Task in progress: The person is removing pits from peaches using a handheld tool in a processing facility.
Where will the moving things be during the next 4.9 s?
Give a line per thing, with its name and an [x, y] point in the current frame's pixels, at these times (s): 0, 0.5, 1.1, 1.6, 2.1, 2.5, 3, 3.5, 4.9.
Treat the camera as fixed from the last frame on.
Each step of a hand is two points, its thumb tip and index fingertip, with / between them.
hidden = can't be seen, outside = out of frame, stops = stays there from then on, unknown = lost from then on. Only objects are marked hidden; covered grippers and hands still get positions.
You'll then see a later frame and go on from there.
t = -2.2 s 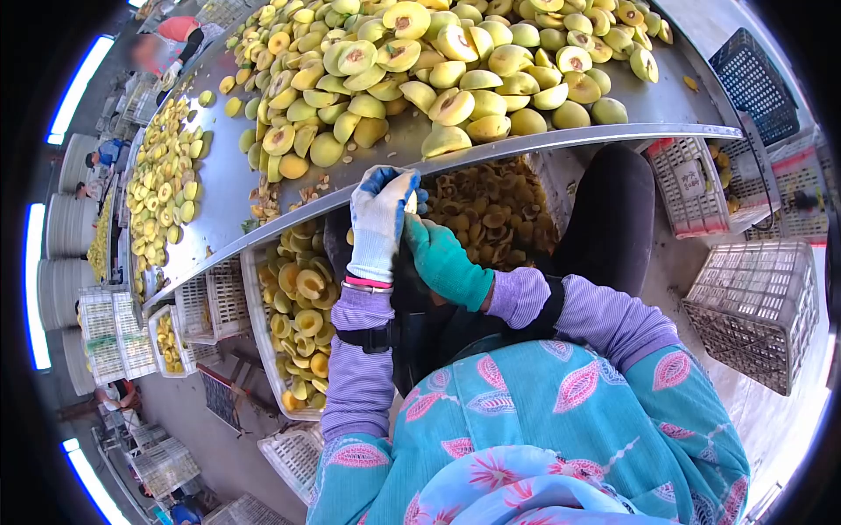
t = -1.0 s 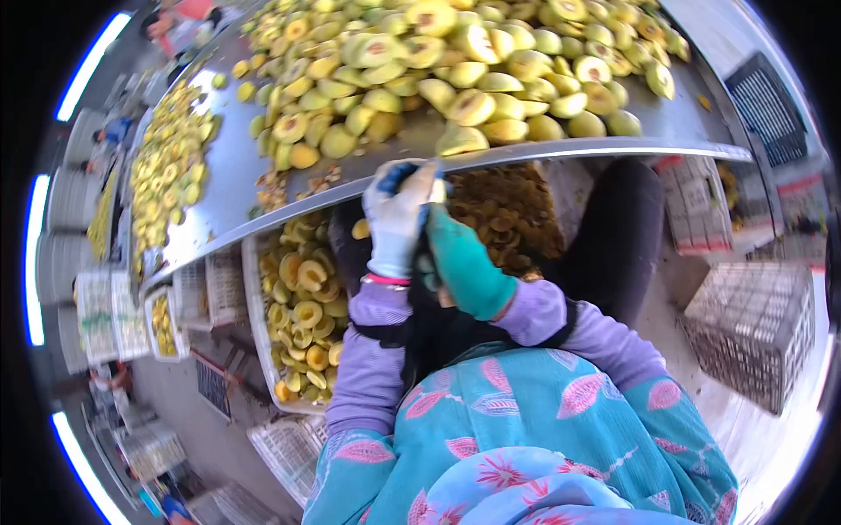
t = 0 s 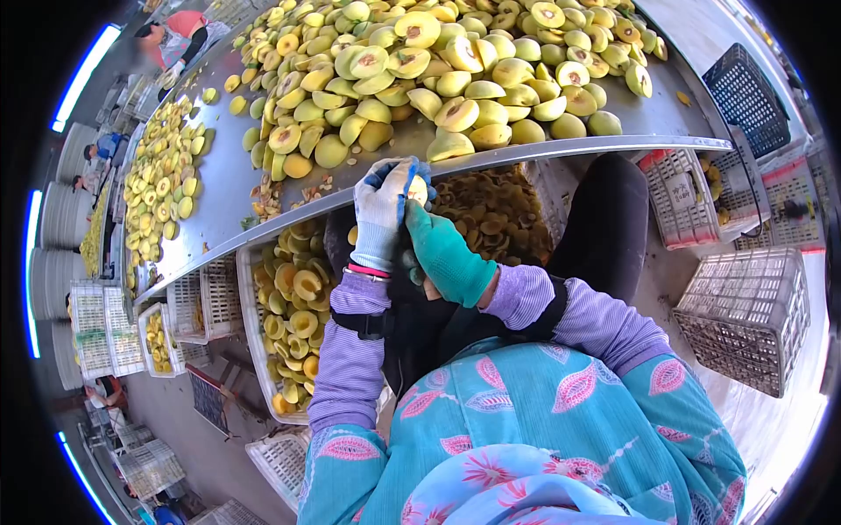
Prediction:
wooden-handled pitting tool: [423, 262] [408, 268] [504, 216] [457, 133] [435, 191] [424, 197] [429, 265] [451, 251] [418, 199]
yellow peach half: [415, 192] [375, 231] hidden hidden hidden hidden hidden hidden hidden
yellow peach half: [457, 114] [457, 114] [465, 111] [413, 155] [403, 184] [412, 185] [415, 199] hidden hidden
yellow peach half: [449, 146] [449, 146] [449, 146] [449, 146] [449, 146] [449, 146] [449, 146] [449, 146] [392, 193]
left hand: [405, 159]/[414, 165] [345, 208]/[368, 205] [479, 120]/[445, 119] [423, 175]/[421, 139] [401, 174]/[395, 153] [385, 164]/[397, 159] [396, 171]/[414, 177] [360, 203]/[339, 190] [387, 183]/[382, 168]
right hand: [408, 198]/[401, 232] [396, 231]/[400, 270] [493, 162]/[487, 195] [420, 164]/[436, 155] [423, 205]/[441, 204] [421, 203]/[434, 213] [406, 213]/[397, 247] [437, 215]/[436, 250] [414, 206]/[422, 214]

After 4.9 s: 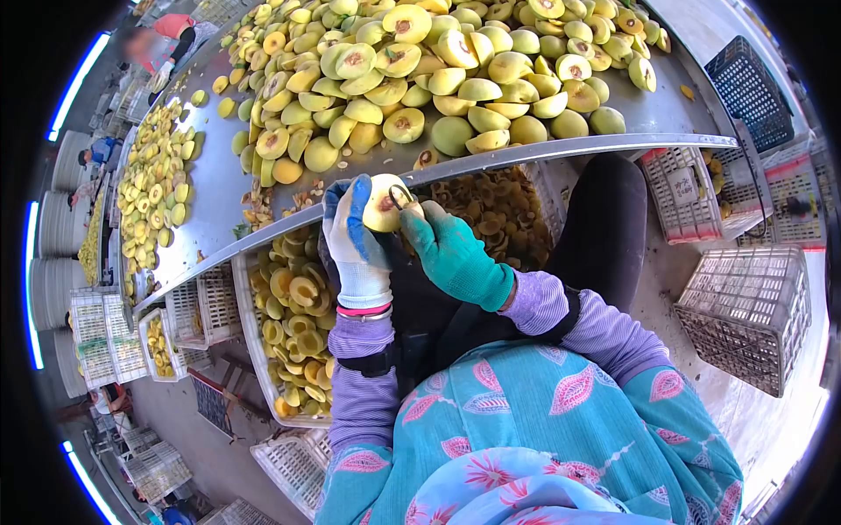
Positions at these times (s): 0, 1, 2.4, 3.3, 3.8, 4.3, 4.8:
wooden-handled pitting tool: [410, 210] [419, 268] [470, 203] [417, 263] [409, 269] [427, 251] [414, 252]
yellow peach half: [384, 202] [411, 206] hidden hidden hidden hidden hidden
yellow peach half: [403, 126] [403, 126] [417, 122] [394, 209] [305, 292] hidden hidden
orange-yellow peach half: [286, 171] [286, 171] [286, 171] [286, 171] [286, 171] [270, 182] [303, 185]
left hand: [377, 194]/[371, 177] [386, 183]/[405, 182] [427, 123]/[397, 114] [369, 181]/[385, 181] [286, 265]/[290, 262] [265, 187]/[264, 180] [266, 136]/[247, 148]
right hand: [406, 219]/[416, 225] [406, 217]/[401, 260] [463, 162]/[460, 190] [399, 219]/[401, 258] [393, 235]/[394, 270] [413, 217]/[411, 252] [399, 220]/[400, 256]

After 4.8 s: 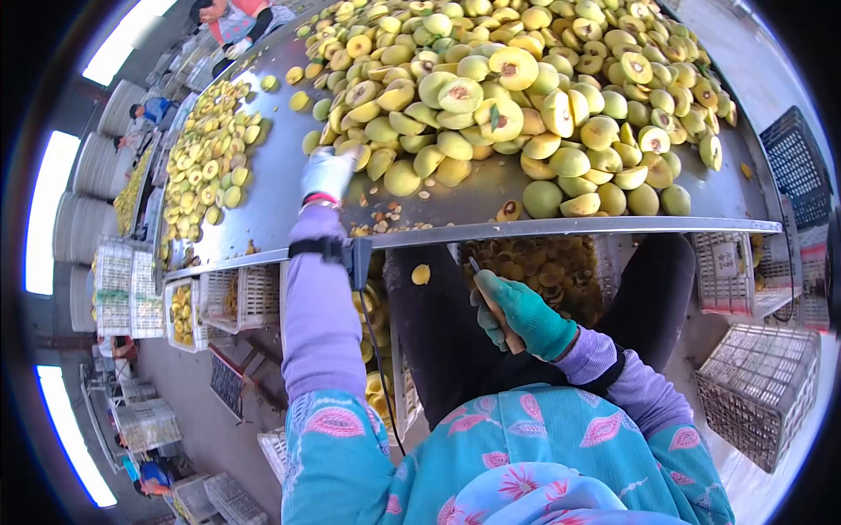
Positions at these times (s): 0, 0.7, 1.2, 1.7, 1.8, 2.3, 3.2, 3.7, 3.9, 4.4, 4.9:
wooden-handled pitting tool: [494, 306] [487, 237] [497, 260] [488, 261] [487, 262] [489, 265] [510, 314] [475, 263] [480, 268] [460, 250] [466, 263]
orange-yellow peach half: [388, 212] [464, 242] [473, 261] [485, 248] [486, 250] [490, 256] hidden hidden hidden hidden hidden
yellow peach half: hidden hidden hidden hidden hidden hidden hidden hidden [379, 161] [442, 240] [462, 246]
left hand: [349, 148]/[325, 154] [457, 234]/[463, 223] [465, 236]/[464, 221] [463, 229]/[473, 224] [466, 230]/[474, 225] [479, 236]/[484, 230] [344, 285]/[335, 284] [377, 166]/[373, 158] [386, 160]/[365, 155] [439, 235]/[430, 210] [440, 229]/[448, 222]
right hand: [486, 274]/[478, 305] [469, 262]/[487, 243] [498, 280]/[508, 284] [492, 277]/[494, 279] [488, 280]/[488, 279] [483, 286]/[482, 278] [496, 282]/[487, 313] [475, 236]/[472, 268] [477, 243]/[474, 269] [457, 260]/[468, 260] [464, 275]/[460, 267]

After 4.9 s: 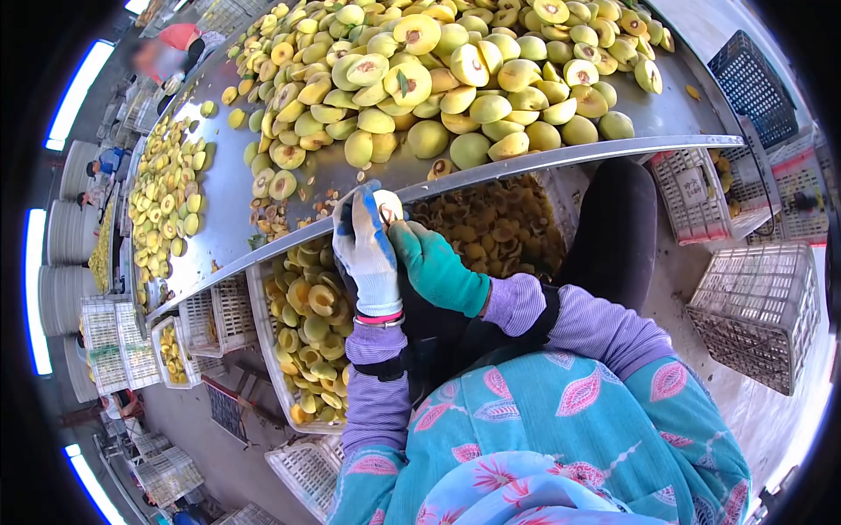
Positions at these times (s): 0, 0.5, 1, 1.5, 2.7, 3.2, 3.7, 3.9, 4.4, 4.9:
wooden-handled pitting tool: [396, 226] [423, 277] [400, 313] [442, 239] [425, 280] [436, 268] [363, 223] [382, 229] [407, 280] [430, 254]
yellow peach half: [385, 209] [400, 228] [322, 304] hidden hidden hidden hidden hidden hidden hidden
yellow peach half: [359, 148] [359, 148] [359, 148] [344, 149] [404, 229] hidden hidden hidden hidden hidden
yellow peach half: [282, 185] [282, 185] [282, 185] [282, 185] [282, 185] [279, 184] [348, 220] [371, 217] [377, 233] hidden
yellow peach half: [264, 182] [264, 182] [264, 182] [264, 182] [264, 182] [264, 182] [264, 182] [264, 182] [264, 182] [256, 168]
left hand: [358, 196]/[368, 190] [370, 210]/[401, 213] [304, 288]/[318, 283] [351, 151]/[342, 131] [378, 209]/[399, 204] [279, 181]/[261, 193] [321, 205]/[341, 193] [342, 198]/[361, 193] [347, 218]/[375, 215] [261, 173]/[245, 171]
right hand: [394, 238]/[391, 231] [410, 240]/[408, 277] [387, 269]/[397, 310] [421, 204]/[422, 227] [406, 239]/[402, 280] [422, 234]/[422, 269] [358, 231]/[378, 226] [378, 239]/[393, 236] [388, 244]/[386, 282] [421, 218]/[417, 256]

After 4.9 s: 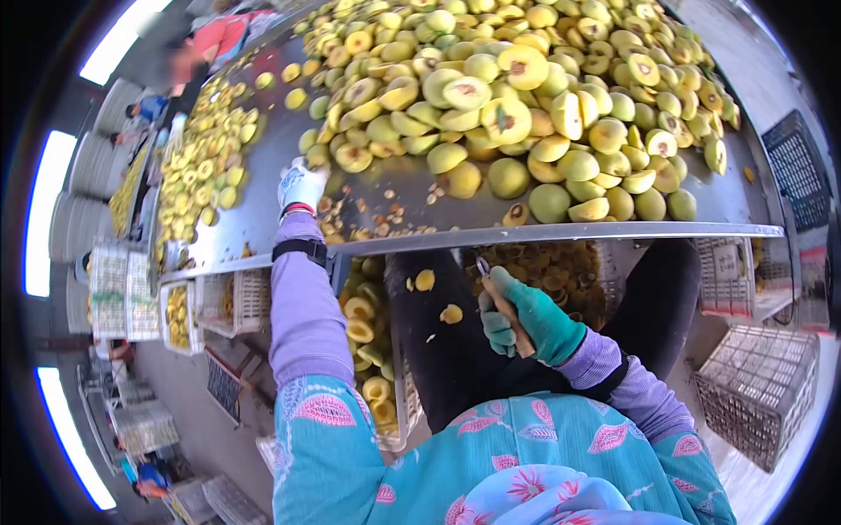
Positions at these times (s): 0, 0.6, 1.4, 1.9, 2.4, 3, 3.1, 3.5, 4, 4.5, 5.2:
wooden-handled pitting tool: [502, 306] [462, 224] [508, 270] [508, 328] [503, 317] [505, 300] [502, 297] [490, 297] [325, 236] [333, 234] [445, 199]
white crate of pitted peach halves: [360, 344] [360, 344] [360, 344] [360, 344] [360, 344] [360, 344] [360, 344] [360, 344] [293, 347] [311, 340] [339, 345]
yellow peach half: [315, 160] [373, 209] [493, 252] [492, 255] hidden hidden hidden hidden hidden hidden hidden
left hand: [321, 168]/[302, 161] [382, 209]/[371, 187] [474, 230]/[478, 224] [482, 258]/[476, 234] [363, 298]/[339, 283] [351, 312]/[329, 285] [321, 306]/[298, 284] [316, 298]/[298, 280] [270, 315]/[275, 317] [274, 315]/[279, 319] [315, 99]/[307, 93]
right hand: [501, 268]/[488, 305] [434, 259]/[446, 230] [505, 283]/[514, 287] [504, 278]/[496, 320] [505, 278]/[494, 314] [508, 264]/[493, 296] [504, 262]/[491, 294] [478, 273]/[486, 297] [326, 248]/[328, 237] [339, 252]/[341, 236] [416, 211]/[434, 222]

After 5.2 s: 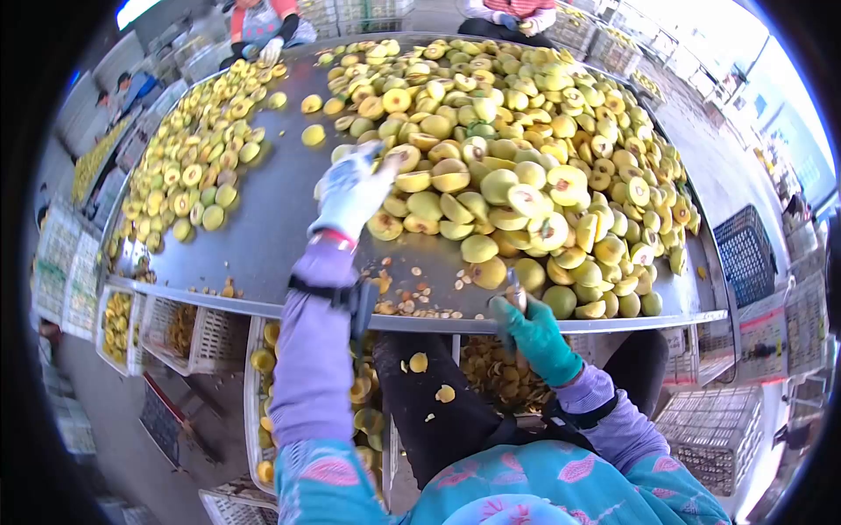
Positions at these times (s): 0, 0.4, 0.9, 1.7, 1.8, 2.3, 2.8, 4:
wooden-handled pitting tool: [515, 297] [537, 322] [561, 336] [528, 411] [528, 418] [533, 424] hidden [384, 336]
white crate of pitted peach halves: [328, 400] [328, 400] [328, 400] [328, 400] [328, 400] [328, 400] [321, 417] [314, 388]
yellow peach half: hidden [464, 264] [521, 318] [519, 344] [519, 350] [488, 373] hidden hidden
left hand: [396, 158]/[379, 145] [468, 275]/[470, 252] [523, 323]/[518, 299] [502, 342]/[498, 320] [506, 333]/[507, 329] [465, 350]/[479, 346] [275, 450]/[268, 450] [245, 378]/[242, 384]
right hand: [494, 304]/[495, 313] [521, 326]/[519, 345] [559, 350]/[556, 343] [521, 374]/[510, 378] [521, 375]/[507, 389] [530, 386]/[530, 422] [466, 350]/[464, 337] [370, 340]/[378, 336]

